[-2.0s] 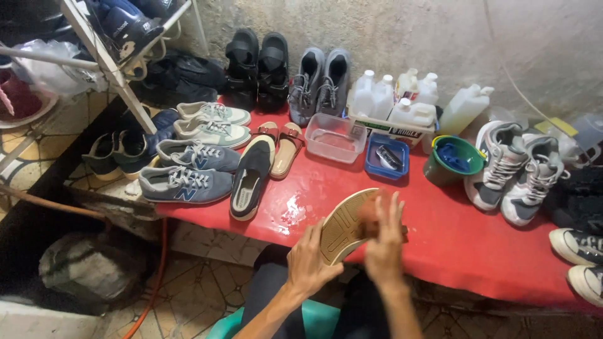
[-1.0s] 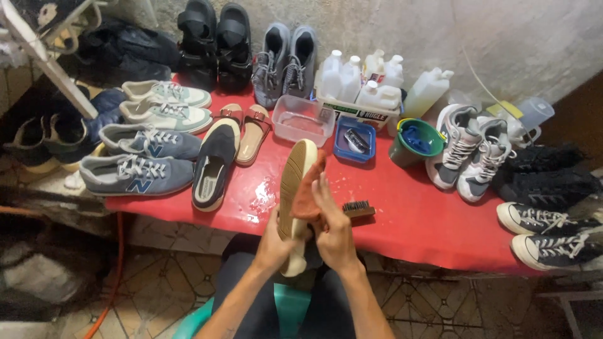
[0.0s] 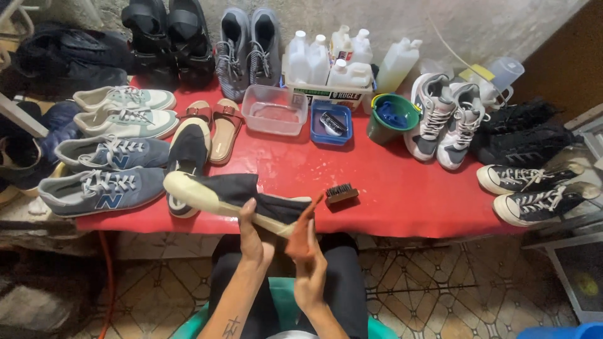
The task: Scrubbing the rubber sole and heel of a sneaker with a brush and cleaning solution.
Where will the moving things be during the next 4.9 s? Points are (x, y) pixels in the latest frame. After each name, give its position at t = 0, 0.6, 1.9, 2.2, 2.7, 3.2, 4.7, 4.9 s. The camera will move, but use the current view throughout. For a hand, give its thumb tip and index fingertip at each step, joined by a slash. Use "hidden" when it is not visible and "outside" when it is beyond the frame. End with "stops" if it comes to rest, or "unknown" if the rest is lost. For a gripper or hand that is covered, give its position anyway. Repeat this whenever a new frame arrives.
black slip-on sneaker with cream sole: (240, 201) (253, 195) (259, 206) (251, 204) (237, 197) (260, 204) (267, 226) (267, 223)
orange cloth: (303, 234) (321, 235) (305, 236) (304, 239) (335, 231) (289, 257) (418, 206) (413, 205)
left hand: (253, 201)/(257, 200) (257, 204)/(266, 194) (238, 213)/(282, 199) (228, 215)/(274, 199) (207, 223)/(242, 189) (256, 219)/(263, 189) (242, 209)/(282, 218) (243, 208)/(281, 214)
right hand: (302, 254)/(312, 222) (313, 245)/(315, 274) (307, 248)/(298, 236) (299, 245)/(286, 224) (331, 240)/(326, 234) (273, 268)/(286, 283) (416, 188)/(426, 196) (417, 190)/(441, 190)

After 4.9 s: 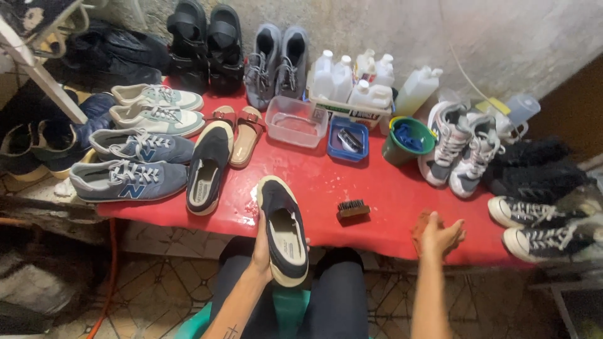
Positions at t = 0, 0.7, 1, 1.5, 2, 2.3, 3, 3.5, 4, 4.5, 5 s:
black slip-on sneaker with cream sole: (283, 229) (291, 206) (293, 200) (294, 198) (292, 194) (291, 193) (289, 197) (295, 199) (295, 180) (276, 187) (268, 195)
wooden scrub brush: (353, 210) (353, 210) (353, 210) (349, 210) (288, 206) (286, 208) (294, 202) (323, 245) (322, 240) (287, 227) (305, 224)
left hand: (262, 212)/(296, 223) (289, 215)/(270, 195) (312, 243)/(290, 206) (297, 237)/(288, 224) (286, 242)/(284, 226) (279, 239)/(282, 230) (280, 210)/(267, 199) (279, 199)/(281, 196) (280, 199)/(280, 173) (267, 209)/(268, 181) (280, 211)/(270, 191)
right hand: (430, 214)/(453, 217) (304, 203)/(299, 193) (307, 202)/(313, 190) (337, 218)/(360, 202) (287, 207)/(284, 199) (280, 217)/(287, 196) (303, 206)/(300, 191) (341, 248)/(324, 232) (327, 241)/(334, 223) (285, 237)/(283, 216) (301, 230)/(301, 210)

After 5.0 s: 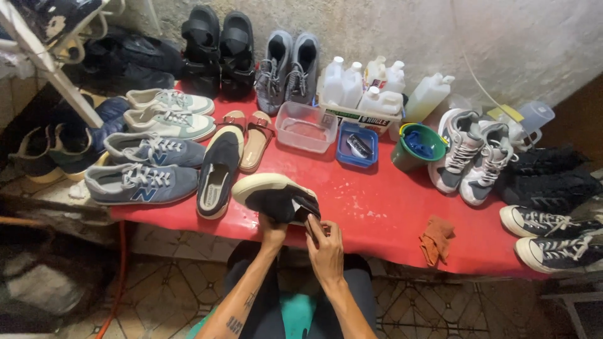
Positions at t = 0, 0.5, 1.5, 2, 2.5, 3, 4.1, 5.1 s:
black slip-on sneaker with cream sole: (277, 199) (292, 209) (299, 205) stops
wooden scrub brush: (315, 229) (329, 226) (328, 215) (329, 210) (321, 219) (321, 223) (325, 214) (323, 219)
left hand: (289, 215)/(279, 195) (313, 218)/(304, 211) (310, 211)/(315, 192) (310, 199)/(315, 187) (312, 202)/(317, 190) stops
right hand: (310, 235)/(310, 215) (321, 227)/(335, 208) (322, 220)/(333, 210) (324, 214)/(331, 209) (314, 227)/(318, 220) (313, 232)/(315, 217) (327, 222)/(320, 210) (318, 226)/(310, 219)

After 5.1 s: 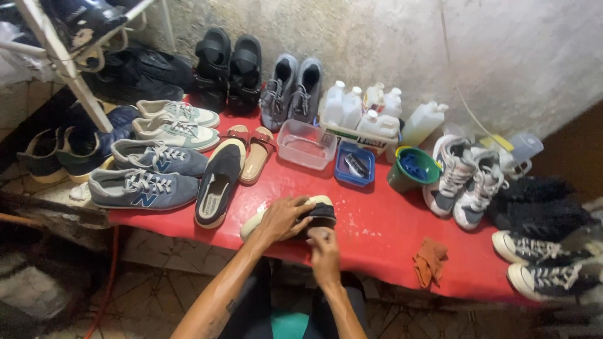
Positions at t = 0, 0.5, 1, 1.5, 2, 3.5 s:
right hand: (314, 241)/(306, 233) (330, 236)/(321, 225) (311, 241)/(308, 234) (327, 238)/(327, 225) (317, 241)/(318, 228) (310, 241)/(311, 231)

